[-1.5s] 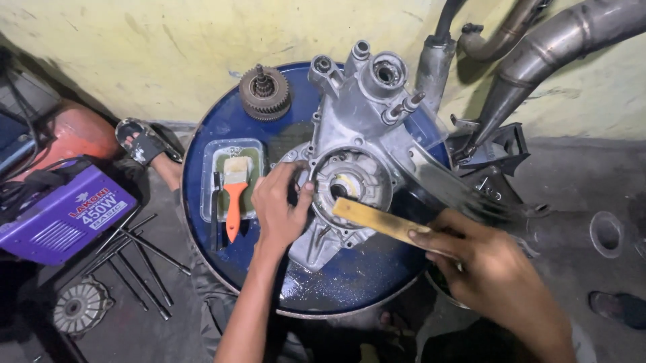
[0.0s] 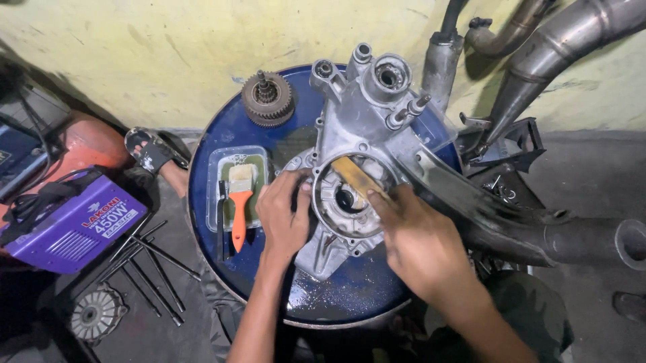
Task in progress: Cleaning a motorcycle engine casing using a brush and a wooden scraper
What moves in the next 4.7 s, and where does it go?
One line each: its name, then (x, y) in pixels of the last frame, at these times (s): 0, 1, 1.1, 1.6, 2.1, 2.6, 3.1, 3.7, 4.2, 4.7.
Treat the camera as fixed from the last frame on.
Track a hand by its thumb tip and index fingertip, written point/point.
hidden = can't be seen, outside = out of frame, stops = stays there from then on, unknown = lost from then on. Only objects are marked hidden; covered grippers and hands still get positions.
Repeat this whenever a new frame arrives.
wooden-handled wire brush: (369, 190) (353, 203) (350, 201) (358, 196) (361, 201) (363, 189) (349, 197) (358, 184) (356, 190) (390, 208)
right hand: (401, 233)/(374, 191) (382, 223)/(357, 215) (370, 215)/(346, 213) (356, 219)/(359, 206) (350, 235)/(367, 208) (362, 205)/(366, 194) (343, 229)/(343, 207) (368, 207)/(354, 186) (370, 218)/(352, 195) (402, 240)/(385, 210)

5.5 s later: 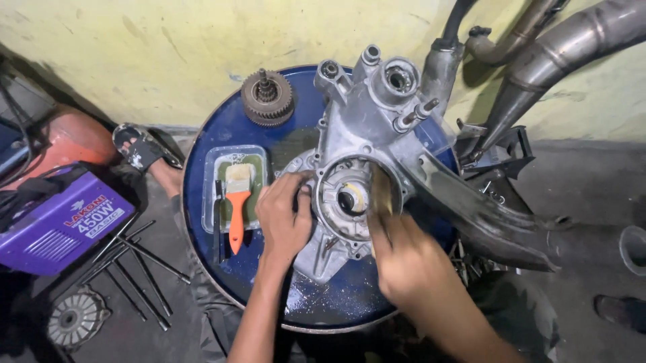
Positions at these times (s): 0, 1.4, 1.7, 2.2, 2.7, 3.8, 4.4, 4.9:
wooden-handled wire brush: (381, 209) (371, 210) (354, 247) (396, 212) (390, 202) (415, 226) (341, 202) (232, 189)
small black brush: (217, 220) (217, 220) (217, 220) (217, 220) (217, 220) (217, 220) (217, 220) (207, 232)
left hand: (301, 190)/(313, 179) (298, 194)/(312, 180) (298, 195)/(312, 180) (297, 194)/(311, 179) (303, 190)/(313, 179) (316, 203)/(315, 178) (273, 202)/(287, 193) (200, 261)/(197, 244)
right hand: (389, 258)/(370, 211) (389, 277)/(359, 233) (359, 308)/(331, 280) (434, 266)/(431, 240) (434, 245)/(406, 198) (441, 268)/(419, 220) (368, 270)/(349, 219) (216, 255)/(220, 208)

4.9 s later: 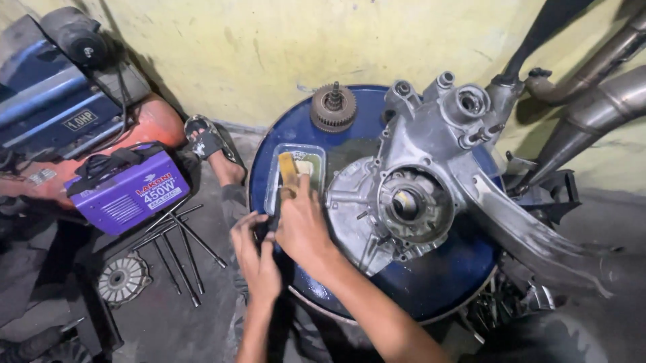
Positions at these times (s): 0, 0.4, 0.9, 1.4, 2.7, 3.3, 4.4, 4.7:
wooden-handled wire brush: (290, 184) (290, 199) (284, 199) (289, 203) (297, 202) stops
orange-handled paintbrush: (304, 171) (304, 171) (305, 193) (301, 178) (446, 198) (457, 201) (500, 192) (481, 176)
left hand: (268, 234)/(265, 220) (286, 240)/(277, 211) (284, 232)/(279, 210) (290, 237)/(280, 208) (308, 153)/(312, 140) (370, 179)/(375, 166) (356, 157)/(362, 147) (355, 141)/(360, 136)
right hand: (275, 235)/(287, 194) (303, 240)/(285, 210) (312, 232)/(295, 218) (304, 181)/(297, 167) (466, 190)/(459, 178) (459, 210)/(458, 194) (498, 205)/(499, 192) (482, 192)/(482, 183)

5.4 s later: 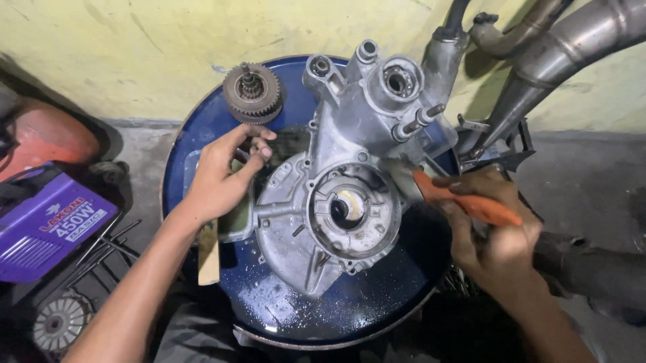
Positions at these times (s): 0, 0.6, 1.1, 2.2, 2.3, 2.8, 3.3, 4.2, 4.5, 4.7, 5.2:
orange-handled paintbrush: (444, 194) (441, 187) (384, 200) (408, 214) (380, 230) (399, 226) (403, 216) (389, 250) (389, 250) (385, 248) (415, 219)
left hand: (264, 152)/(273, 140) (236, 156)/(246, 143) (243, 156)/(252, 147) (249, 161)/(260, 148) (250, 161)/(259, 148) (250, 160)/(261, 149) (262, 166)/(272, 154) (253, 164)/(265, 157) (259, 171)/(268, 162) stops
right hand: (450, 201)/(457, 190) (439, 187)/(449, 174) (396, 200)/(401, 190) (413, 216)/(413, 198) (386, 238)/(375, 223) (389, 239)/(406, 211) (388, 223)/(404, 204) (366, 262)/(378, 244) (369, 256)/(374, 243) (379, 261)/(371, 240) (403, 228)/(406, 217)

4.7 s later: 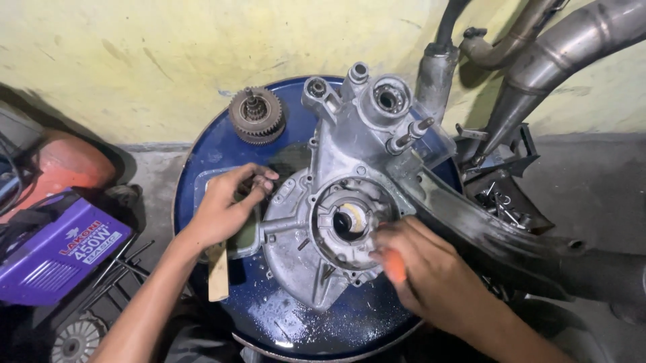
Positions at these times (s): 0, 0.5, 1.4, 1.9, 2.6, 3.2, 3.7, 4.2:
orange-handled paintbrush: (389, 257) (414, 227) (399, 214) (385, 223) (395, 215) (385, 236) (301, 329) (303, 319)
left hand: (266, 187)/(277, 179) (267, 188)/(277, 181) (272, 199)/(278, 191) (330, 272)/(323, 180) (308, 248)/(306, 198) (310, 266)/(307, 191) (262, 262)/(260, 216) (240, 251)/(244, 233)
right hand: (383, 270)/(374, 249) (403, 236)/(405, 225) (393, 222)/(390, 209) (369, 228)/(383, 212) (381, 220)/(395, 214) (380, 243)/(386, 225) (290, 339)/(292, 333) (296, 325)/(292, 319)

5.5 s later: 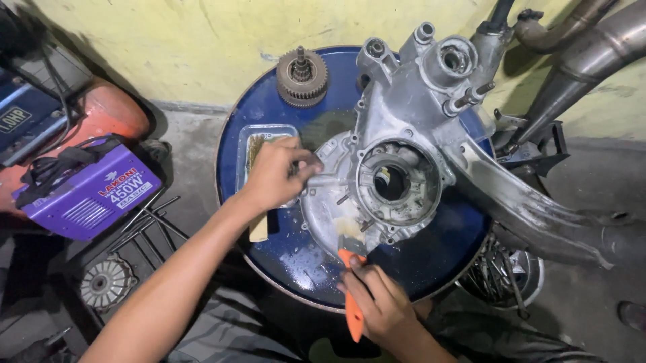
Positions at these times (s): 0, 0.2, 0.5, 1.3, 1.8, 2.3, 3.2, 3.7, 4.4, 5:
wooden-handled wire brush: (257, 192) (257, 192) (257, 192) (257, 192) (257, 192) (257, 192) (267, 187) (348, 273) (355, 247) (365, 256)
orange-handled paintbrush: (352, 274) (337, 257) (334, 254) (356, 264) (374, 293) (272, 187) (287, 171) stops
left hand: (322, 170)/(318, 166) (321, 178)/(323, 169) (334, 187)/(340, 154) (328, 220)/(330, 171) (307, 205)/(308, 169) (240, 161)/(236, 137) (261, 184)/(263, 160) (287, 209)/(284, 197) (315, 222)/(312, 207) (311, 222)/(310, 219)
right hand: (339, 284)/(343, 275) (329, 261)/(328, 257) (324, 261)/(327, 255) (346, 277)/(348, 265) (368, 300)/(367, 293) (275, 203)/(272, 193) (266, 236)/(255, 215) (356, 303)/(372, 312) (368, 280)/(367, 245) (385, 295)/(379, 258)

